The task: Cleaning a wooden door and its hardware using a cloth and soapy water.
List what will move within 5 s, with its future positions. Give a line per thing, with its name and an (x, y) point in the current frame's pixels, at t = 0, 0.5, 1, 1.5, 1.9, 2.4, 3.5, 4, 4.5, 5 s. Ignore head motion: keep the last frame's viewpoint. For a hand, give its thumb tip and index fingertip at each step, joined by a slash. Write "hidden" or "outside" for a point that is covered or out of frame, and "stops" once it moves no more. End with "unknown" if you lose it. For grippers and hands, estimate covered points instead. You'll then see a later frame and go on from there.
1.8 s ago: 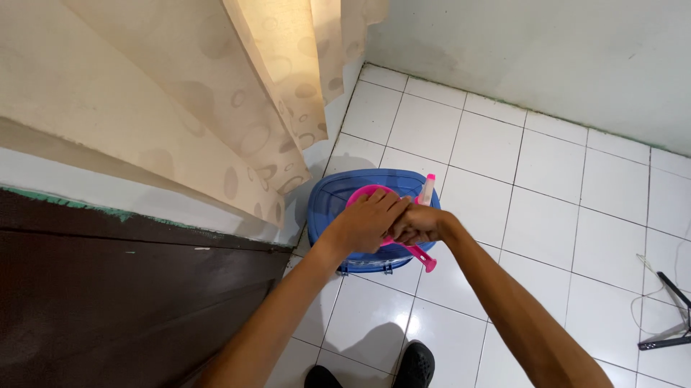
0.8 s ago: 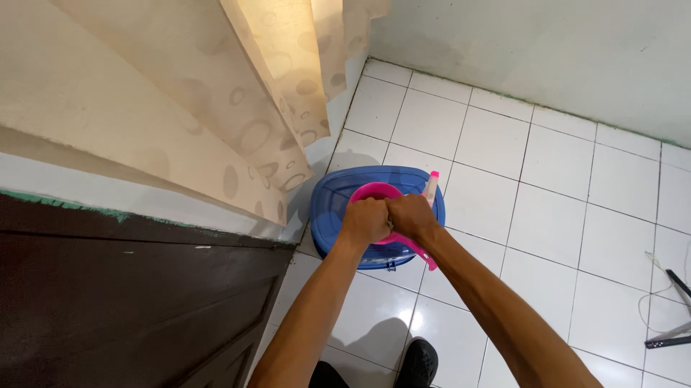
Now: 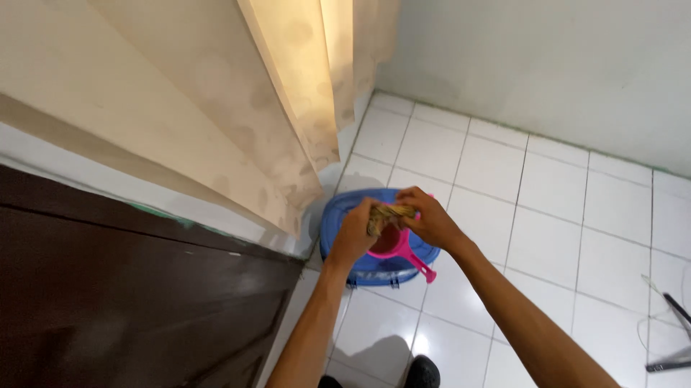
olive-yellow cleaning cloth: (387, 214) (356, 305) (253, 369) outside (225, 327) (228, 319) outside outside outside outside
left hand: (378, 228)/(379, 206) (345, 313)/(332, 294) (234, 377)/(221, 347) outside (175, 327)/(167, 305) (113, 376)/(153, 356) outside unknown
right hand: (400, 221)/(393, 207) (382, 288)/(373, 285) (313, 337)/(314, 332) (250, 337)/(247, 309) (283, 284)/(272, 257) (286, 193)/(276, 181) outside outside outside outside

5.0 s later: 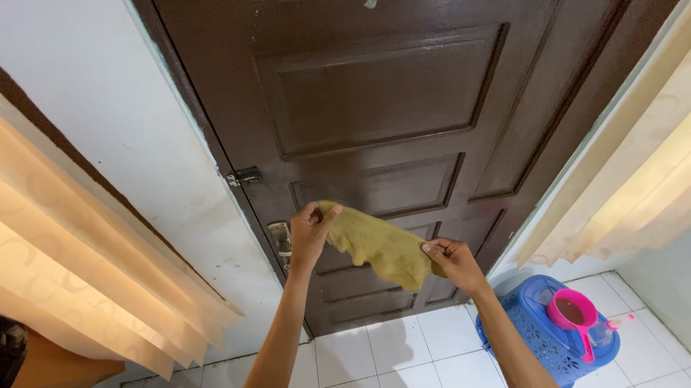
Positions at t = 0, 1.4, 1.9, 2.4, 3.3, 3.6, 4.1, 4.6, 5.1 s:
olive-yellow cleaning cloth: (378, 247) (374, 238) (379, 243) (374, 249) (386, 242) (387, 257) (398, 257) (376, 275) (386, 267)
left hand: (337, 209)/(337, 209) (326, 203)/(326, 210) (321, 216)/(314, 219) (323, 214)/(318, 207) (381, 240)/(379, 219) (366, 237)/(359, 212) (375, 250)/(371, 250) (381, 247)/(380, 245) (375, 261)/(373, 247)
right hand: (427, 247)/(422, 253) (428, 256)/(434, 258) (440, 244)/(441, 246) (430, 241)/(432, 246) (390, 237)/(388, 230) (393, 237)/(385, 238) (424, 228)/(417, 230) (381, 260)/(378, 254) (388, 243)/(386, 250)

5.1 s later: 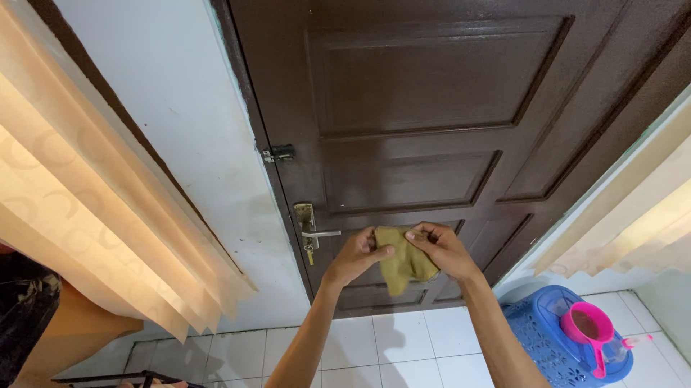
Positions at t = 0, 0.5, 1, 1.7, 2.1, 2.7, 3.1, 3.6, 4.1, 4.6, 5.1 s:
olive-yellow cleaning cloth: (404, 259) (392, 265) (396, 259) (393, 260) (397, 244) (381, 246) (380, 251) (378, 233) (386, 210) (375, 177) (323, 37)
left hand: (393, 251)/(392, 238) (391, 244)/(384, 243) (403, 249)/(395, 246) (392, 232)/(392, 234) (400, 257)/(398, 248) (371, 248)/(381, 229) (377, 252)/(371, 224) (374, 231)/(367, 214) (379, 207)/(369, 198) (313, 180)/(294, 153) (295, 188)/(286, 153)
right hand: (409, 235)/(406, 242) (409, 247)/(416, 251) (408, 230)/(411, 224) (400, 241)/(403, 225) (402, 228)/(403, 225) (399, 266)/(395, 258) (395, 259)/(409, 229) (388, 226)/(385, 217) (398, 209)/(390, 205) (387, 175)/(381, 173) (338, 61)/(332, 27)

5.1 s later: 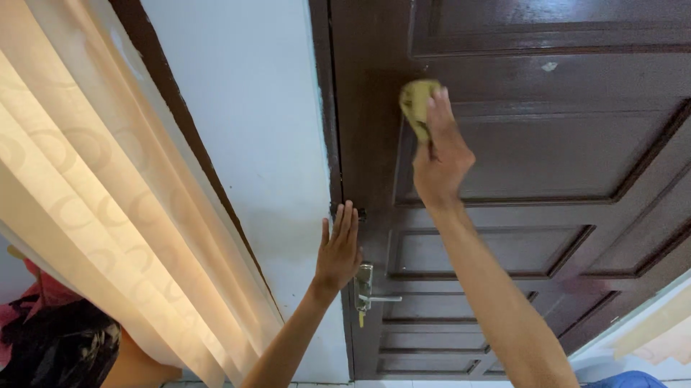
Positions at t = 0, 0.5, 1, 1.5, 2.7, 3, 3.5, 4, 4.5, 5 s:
olive-yellow cleaning cloth: (419, 107) (377, 198) (366, 133) (344, 208) (380, 236) (376, 204) (387, 261) (354, 205) (347, 144) (343, 212)
left hand: (357, 246)/(352, 210) (348, 246)/(348, 212) (349, 248)/(348, 215) (354, 266)/(350, 238) (347, 265)/(347, 231) (347, 266)/(347, 232) (346, 267)/(349, 232) (355, 259)/(347, 229) (348, 251)/(344, 221) (349, 272)/(347, 240)
right hand: (431, 130)/(432, 99) (378, 219)/(369, 202) (366, 161)/(361, 139) (339, 227)/(336, 208) (380, 251)/(382, 237) (374, 220)/(371, 204) (384, 275)/(381, 268) (357, 223)/(349, 202) (351, 170)/(345, 143) (343, 229)/(336, 211)

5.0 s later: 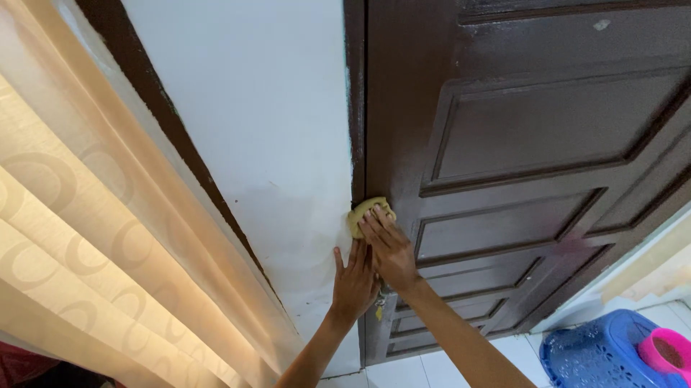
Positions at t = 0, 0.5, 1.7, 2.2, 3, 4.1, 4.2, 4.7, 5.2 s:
olive-yellow cleaning cloth: (369, 217) (368, 223) (398, 227) (397, 224) (369, 249) (391, 227) (386, 238) (358, 230) (361, 249)
left hand: (376, 277)/(369, 243) (378, 276)/(370, 242) (371, 279)/(367, 240) (374, 276)/(370, 238) (372, 287)/(370, 258) (371, 297)/(366, 262) (371, 296)/(365, 263) (364, 288)/(352, 257) (353, 292)/(349, 257)
right hand: (371, 235)/(363, 218) (375, 243)/(365, 224) (407, 249)/(393, 228) (399, 247)/(398, 224) (381, 266)/(371, 248) (396, 249)/(391, 228) (390, 258)/(385, 239) (361, 243)/(361, 227) (365, 256)/(363, 244)

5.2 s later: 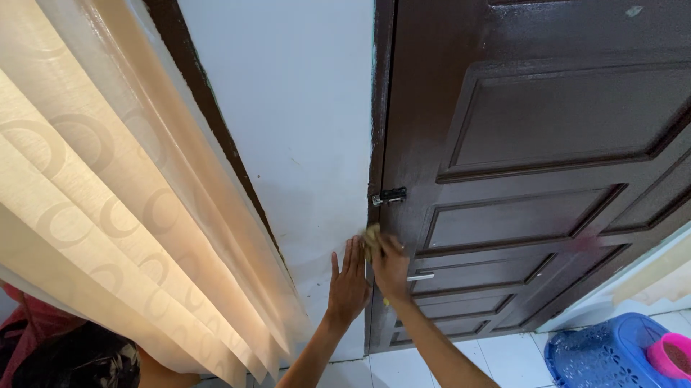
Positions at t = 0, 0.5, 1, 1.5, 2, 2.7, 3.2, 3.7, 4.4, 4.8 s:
olive-yellow cleaning cloth: (371, 237) (372, 247) (369, 226) (383, 261) (369, 97) (388, 197) (391, 200) (390, 202) (404, 203) (406, 215)
left hand: (361, 279)/(359, 245) (365, 279)/(362, 247) (366, 280)/(359, 245) (384, 268)/(383, 239) (370, 127)/(368, 125) (390, 221)/(396, 196) (390, 224)/(396, 200) (392, 230)/(396, 202) (402, 225)/(410, 201) (396, 241)/(409, 217)
right hand: (375, 244)/(374, 232) (377, 258)/(374, 243) (377, 232)/(374, 220) (388, 261)/(377, 250) (427, 198)/(424, 188) (425, 215)/(419, 209) (425, 218)/(420, 202) (423, 225)/(420, 197) (430, 228)/(424, 199) (421, 237)/(431, 200)

